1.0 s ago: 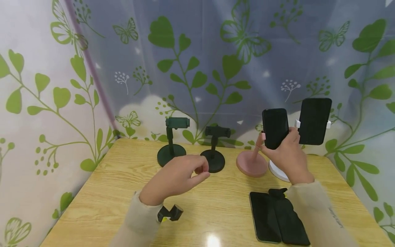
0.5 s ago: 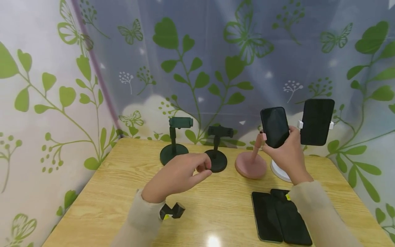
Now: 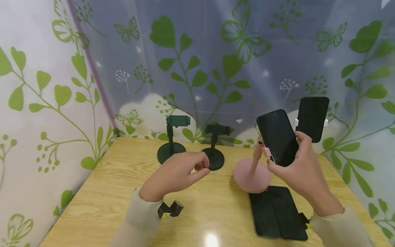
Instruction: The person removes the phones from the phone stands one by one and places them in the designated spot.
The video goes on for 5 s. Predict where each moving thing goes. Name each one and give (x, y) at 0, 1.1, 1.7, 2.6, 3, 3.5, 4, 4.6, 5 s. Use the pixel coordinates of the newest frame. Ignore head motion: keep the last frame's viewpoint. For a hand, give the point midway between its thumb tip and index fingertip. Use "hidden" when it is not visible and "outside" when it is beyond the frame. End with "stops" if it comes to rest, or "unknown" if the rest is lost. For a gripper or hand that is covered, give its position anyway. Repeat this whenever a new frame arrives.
pink phone stand: (255, 165) (207, 196) (206, 200) (201, 196) (201, 196) (204, 198) (204, 198) (203, 197) (208, 197)
black smartphone: (278, 137) (226, 176) (229, 179) (219, 172) (219, 172) (224, 176) (224, 177) (225, 176) (229, 175)
left hand: (208, 169) (209, 178) (209, 198) (198, 182) (200, 180) (201, 183) (203, 183) (207, 180) (210, 182)
right hand: (278, 144) (227, 178) (231, 184) (220, 189) (221, 186) (233, 181) (234, 183) (232, 172) (236, 164)

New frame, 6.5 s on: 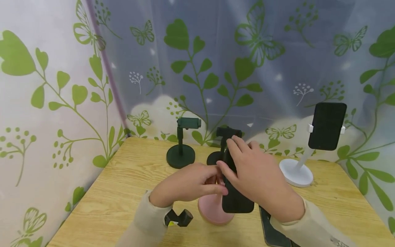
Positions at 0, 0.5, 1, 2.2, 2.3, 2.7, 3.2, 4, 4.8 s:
right hand: (223, 151) (226, 160) (229, 158) (231, 159) (231, 160) (234, 162) (234, 164) (233, 165) (227, 161)

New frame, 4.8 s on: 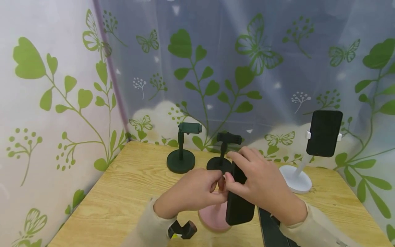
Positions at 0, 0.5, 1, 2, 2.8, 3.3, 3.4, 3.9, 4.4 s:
black smartphone: (239, 198) (238, 198) (240, 198) (270, 207) (333, 206) (331, 218) (330, 218) (327, 222) (327, 225)
right hand: (227, 164) (227, 162) (228, 163) (263, 187) (336, 181) (328, 190) (326, 192) (315, 192) (307, 195)

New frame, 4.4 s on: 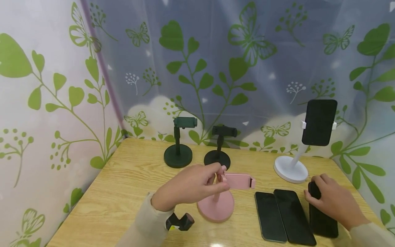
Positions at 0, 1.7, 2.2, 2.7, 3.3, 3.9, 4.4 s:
pink phone stand: (217, 197) (218, 197) (217, 197) (217, 196) (220, 195) (223, 193) (228, 192)
left hand: (223, 181) (223, 182) (223, 182) (223, 182) (224, 182) (226, 181) (235, 174)
right hand: (303, 185) (301, 191) (297, 191) (293, 182) (257, 172) (264, 165) (281, 160)

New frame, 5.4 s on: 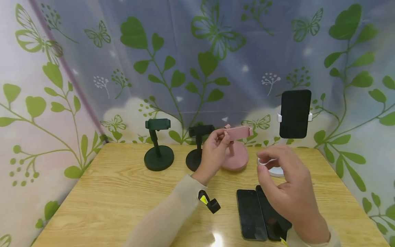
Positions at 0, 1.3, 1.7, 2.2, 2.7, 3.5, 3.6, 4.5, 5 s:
pink phone stand: (232, 146) (240, 145) (231, 147) stops
white phone stand: (286, 143) (286, 143) (286, 143) (286, 143) (286, 143) (286, 143) (286, 143) (286, 143) (277, 149)
left hand: (228, 132) (232, 134) (225, 154) (198, 159) (198, 166) (193, 167) (193, 168) (192, 173) (191, 174)
right hand: (256, 159) (239, 165) (234, 161) (238, 155) (233, 157) (234, 155) (236, 154) (307, 114) (307, 113)

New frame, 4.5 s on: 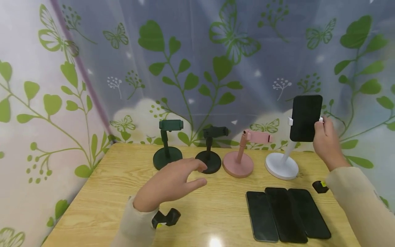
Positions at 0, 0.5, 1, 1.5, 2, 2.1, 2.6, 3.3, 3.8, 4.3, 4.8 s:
white phone stand: (288, 152) (288, 152) (286, 153) (298, 148) (294, 170) (283, 175) (232, 201) (207, 210) (209, 213) stops
large black smartphone: (306, 118) (306, 119) (302, 119) (323, 112) (315, 125) (307, 128) (243, 160) (212, 176) (216, 179) stops
left hand: (207, 173) (206, 174) (207, 174) (206, 175) (207, 177) (209, 177) (208, 180) (201, 189) (206, 191) (202, 188) (202, 186)
right hand: (316, 118) (316, 117) (308, 122) (329, 116) (325, 125) (317, 129) (254, 154) (225, 165) (226, 170) (226, 170) (229, 175)

